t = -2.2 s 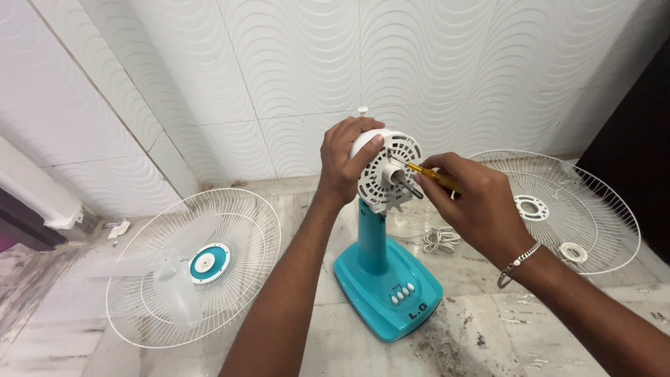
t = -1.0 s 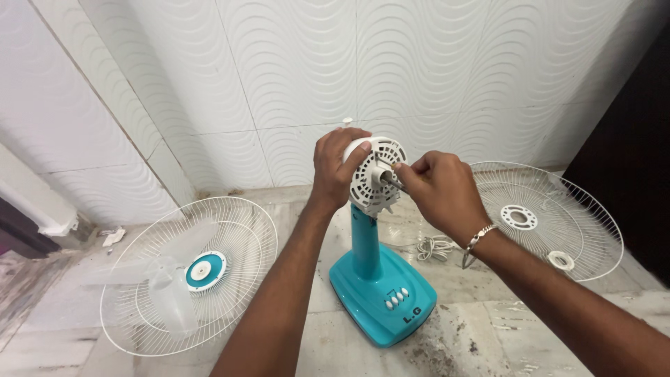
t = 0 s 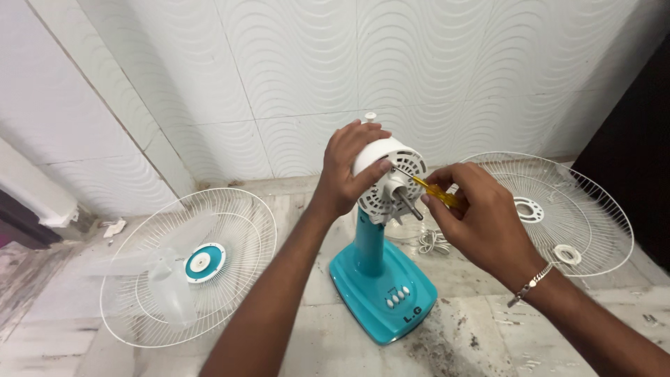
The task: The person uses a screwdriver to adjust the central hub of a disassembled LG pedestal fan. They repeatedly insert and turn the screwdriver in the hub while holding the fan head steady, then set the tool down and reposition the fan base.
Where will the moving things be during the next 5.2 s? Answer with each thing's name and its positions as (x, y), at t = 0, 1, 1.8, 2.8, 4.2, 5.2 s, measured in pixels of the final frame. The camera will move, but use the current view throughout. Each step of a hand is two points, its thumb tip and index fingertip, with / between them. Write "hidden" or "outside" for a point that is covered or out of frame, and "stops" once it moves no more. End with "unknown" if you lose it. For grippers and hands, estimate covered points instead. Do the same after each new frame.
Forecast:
yellow-handled screwdriver: (431, 190) (413, 209) (430, 194) (407, 181) (412, 180) (500, 262)
left hand: (388, 165)/(386, 137) (387, 175)/(381, 138) (384, 179)/(386, 138) (384, 177)/(384, 138) (381, 174)/(379, 138) (392, 169)/(378, 139)
right hand: (427, 202)/(436, 183) (403, 217)/(406, 200) (425, 201)/(426, 189) (406, 194)/(423, 197) (425, 173)/(410, 186) (504, 267)/(496, 264)

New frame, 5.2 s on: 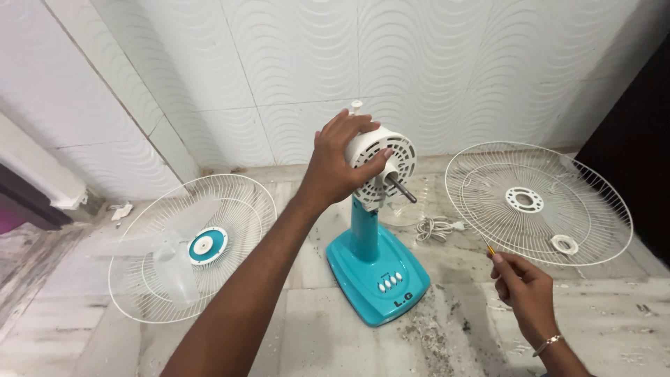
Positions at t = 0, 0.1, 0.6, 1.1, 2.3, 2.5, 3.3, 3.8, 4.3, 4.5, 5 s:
yellow-handled screwdriver: (493, 253) (491, 260) (501, 280) (499, 292) (520, 312) stops
left hand: (387, 158)/(374, 128) (387, 160)/(378, 128) (384, 164)/(378, 131) (390, 168)/(380, 132) (426, 283)/(421, 280) (475, 279)/(467, 269) (574, 278)/(563, 263) (506, 285)/(497, 273) (480, 281)/(473, 272) (477, 281)/(469, 272) (478, 237)/(479, 222)
right hand: (498, 258)/(490, 255) (494, 266)/(489, 264) (499, 287)/(505, 284) (502, 302)/(506, 297) (564, 264)/(564, 266) (616, 269)/(618, 273) (654, 308)/(659, 303) (654, 321)/(666, 318) (647, 314)/(649, 306) (643, 313)/(647, 309) (594, 272)/(600, 268)

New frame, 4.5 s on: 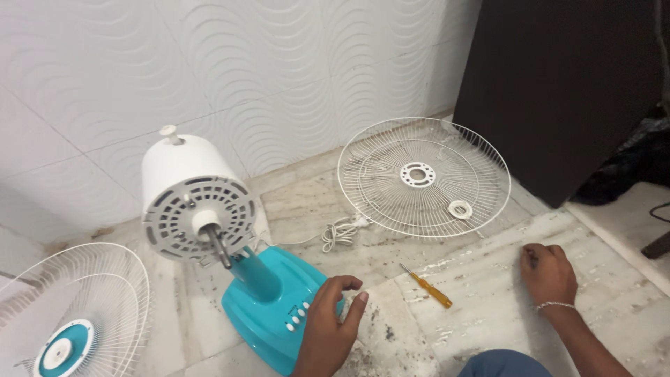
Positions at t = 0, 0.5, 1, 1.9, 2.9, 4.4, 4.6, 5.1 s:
teal and white fan body: (243, 266) (243, 266) (243, 266) (237, 272) (242, 269) (251, 257) stops
left hand: (364, 296)/(357, 287) (323, 275)/(318, 258) (208, 298)/(181, 243) (204, 225)/(184, 174) (212, 233)/(185, 168) (223, 240)/(174, 160) (193, 242)/(167, 153) (186, 245)/(173, 159)
right hand: (525, 255)/(527, 250) (475, 237)/(480, 230) (367, 286)/(369, 275) (363, 292)/(364, 281) (330, 264)/(324, 258) (330, 300)/(327, 304) stops

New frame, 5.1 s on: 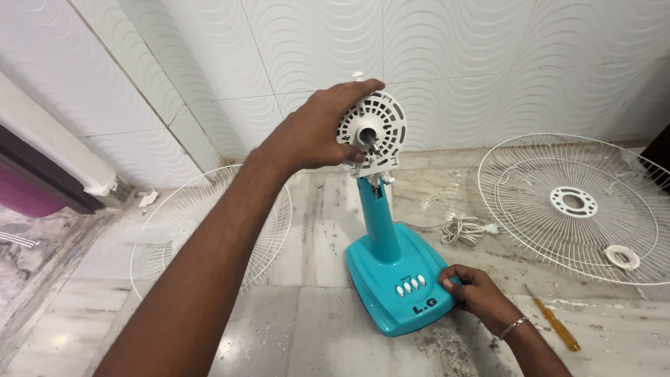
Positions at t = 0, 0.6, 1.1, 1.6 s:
right hand: (444, 281)/(440, 284) (458, 271)/(456, 266) (460, 267)/(459, 259) (486, 262)/(485, 256)

